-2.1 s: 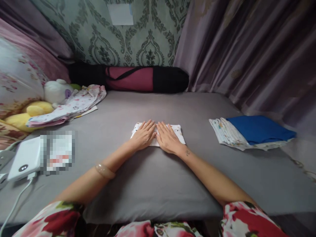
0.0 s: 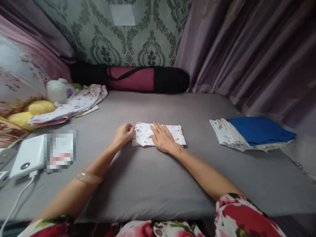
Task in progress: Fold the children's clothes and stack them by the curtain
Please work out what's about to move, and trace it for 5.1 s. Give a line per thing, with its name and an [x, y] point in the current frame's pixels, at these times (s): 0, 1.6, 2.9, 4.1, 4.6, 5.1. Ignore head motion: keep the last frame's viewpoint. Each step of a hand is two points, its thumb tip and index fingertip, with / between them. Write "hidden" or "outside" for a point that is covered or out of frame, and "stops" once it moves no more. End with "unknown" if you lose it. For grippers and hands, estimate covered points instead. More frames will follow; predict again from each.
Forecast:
folded white speckled garment: [159, 134] [203, 129] [273, 130] [278, 131] stops
left hand: [134, 127]/[133, 128] [180, 118]/[174, 117] [245, 133]/[244, 124] [164, 124]/[164, 122] [149, 122]/[148, 119] [148, 121]/[147, 119]
right hand: [151, 136]/[150, 126] [223, 130]/[224, 132] [302, 125]/[296, 120] [257, 120]/[256, 118] [241, 126]/[240, 120] [207, 119]/[208, 107]

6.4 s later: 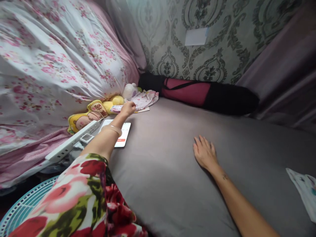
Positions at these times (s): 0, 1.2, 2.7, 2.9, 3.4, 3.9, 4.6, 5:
pink heart-print long-sleeved shirt: [141, 102] hidden [203, 151] [205, 153] [203, 152] [209, 149] [211, 148] [207, 144]
right hand: [195, 145]/[195, 138] [195, 145]/[195, 138] [246, 167]/[245, 168] [230, 153]/[225, 148] [213, 147]/[209, 141] [232, 140]/[229, 140] [233, 141]/[229, 139] [229, 146]/[226, 143]

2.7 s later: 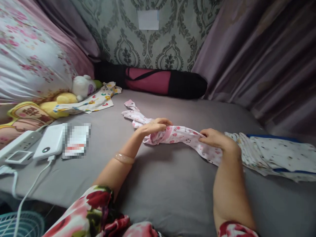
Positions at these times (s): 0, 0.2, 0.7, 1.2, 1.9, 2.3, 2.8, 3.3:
pink heart-print long-sleeved shirt: [170, 134] [173, 135] [171, 133] [176, 129] [177, 128] [170, 128] [168, 130] [169, 132]
left hand: [164, 128]/[172, 126] [165, 132]/[173, 127] [171, 125]/[170, 127] [163, 120]/[162, 121] [161, 123]/[159, 126] [159, 115]/[160, 118] [157, 115]/[158, 118] [155, 118]/[153, 122]
right hand: [199, 138]/[198, 139] [187, 130]/[184, 127] [173, 128]/[170, 124] [187, 119]/[186, 120] [188, 119]/[186, 119] [185, 125]/[184, 123] [184, 125]/[184, 123] [185, 126]/[185, 128]

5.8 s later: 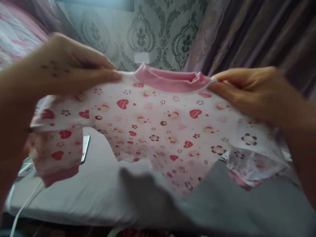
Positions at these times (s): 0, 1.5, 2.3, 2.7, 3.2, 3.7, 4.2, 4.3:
pink heart-print long-sleeved shirt: [160, 132] [156, 150] [155, 146] [156, 143] [157, 142] [155, 145] stops
left hand: [122, 87]/[117, 88] [149, 121]/[147, 122] [164, 125]/[163, 127] [172, 129]/[174, 129] [176, 130]/[176, 126] [179, 134]/[176, 127] stops
right hand: [211, 89]/[203, 90] [162, 122]/[162, 123] [193, 144]/[198, 148] [193, 142]/[196, 143] [207, 128]/[204, 127] [197, 138]/[195, 138] [191, 133]/[193, 131] [191, 133]/[193, 132]

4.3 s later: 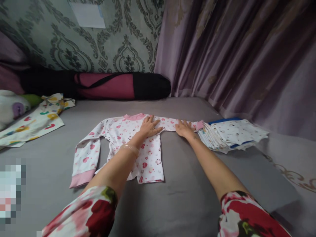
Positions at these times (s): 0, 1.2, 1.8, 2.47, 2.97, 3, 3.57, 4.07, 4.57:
pink heart-print long-sleeved shirt: [136, 146] [136, 146] [137, 145] [136, 146] [139, 146] [139, 146] [142, 145] [142, 145] [138, 144]
left hand: [162, 128]/[160, 121] [162, 128]/[161, 121] [94, 138]/[87, 139] [78, 146]/[79, 145] [46, 142]/[52, 139] [45, 141]/[51, 137] unknown
right hand: [176, 123]/[178, 121] [172, 124]/[175, 120] [177, 122]/[180, 116] [137, 123]/[136, 116] [132, 126]/[132, 127] [131, 125]/[131, 126] [103, 119]/[104, 121] [103, 119]/[106, 117] [106, 120]/[103, 120]

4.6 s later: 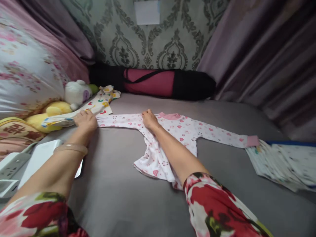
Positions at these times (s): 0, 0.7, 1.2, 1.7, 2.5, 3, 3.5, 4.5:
pink heart-print long-sleeved shirt: [169, 145] [170, 149] [172, 152] [172, 151] [167, 155] [167, 155] [171, 157] [173, 154]
left hand: [94, 117]/[89, 113] [138, 165]/[134, 160] [142, 171]/[139, 165] [142, 163]/[141, 157] [117, 180]/[125, 169] [117, 178]/[122, 169] [185, 194]/[182, 189] [214, 197]/[215, 199]
right hand: [145, 115]/[142, 115] [207, 180]/[202, 180] [200, 193]/[196, 190] [201, 189]/[198, 187] [212, 195]/[205, 187] [213, 193]/[211, 197] [208, 158]/[205, 159] [204, 137]/[199, 138]

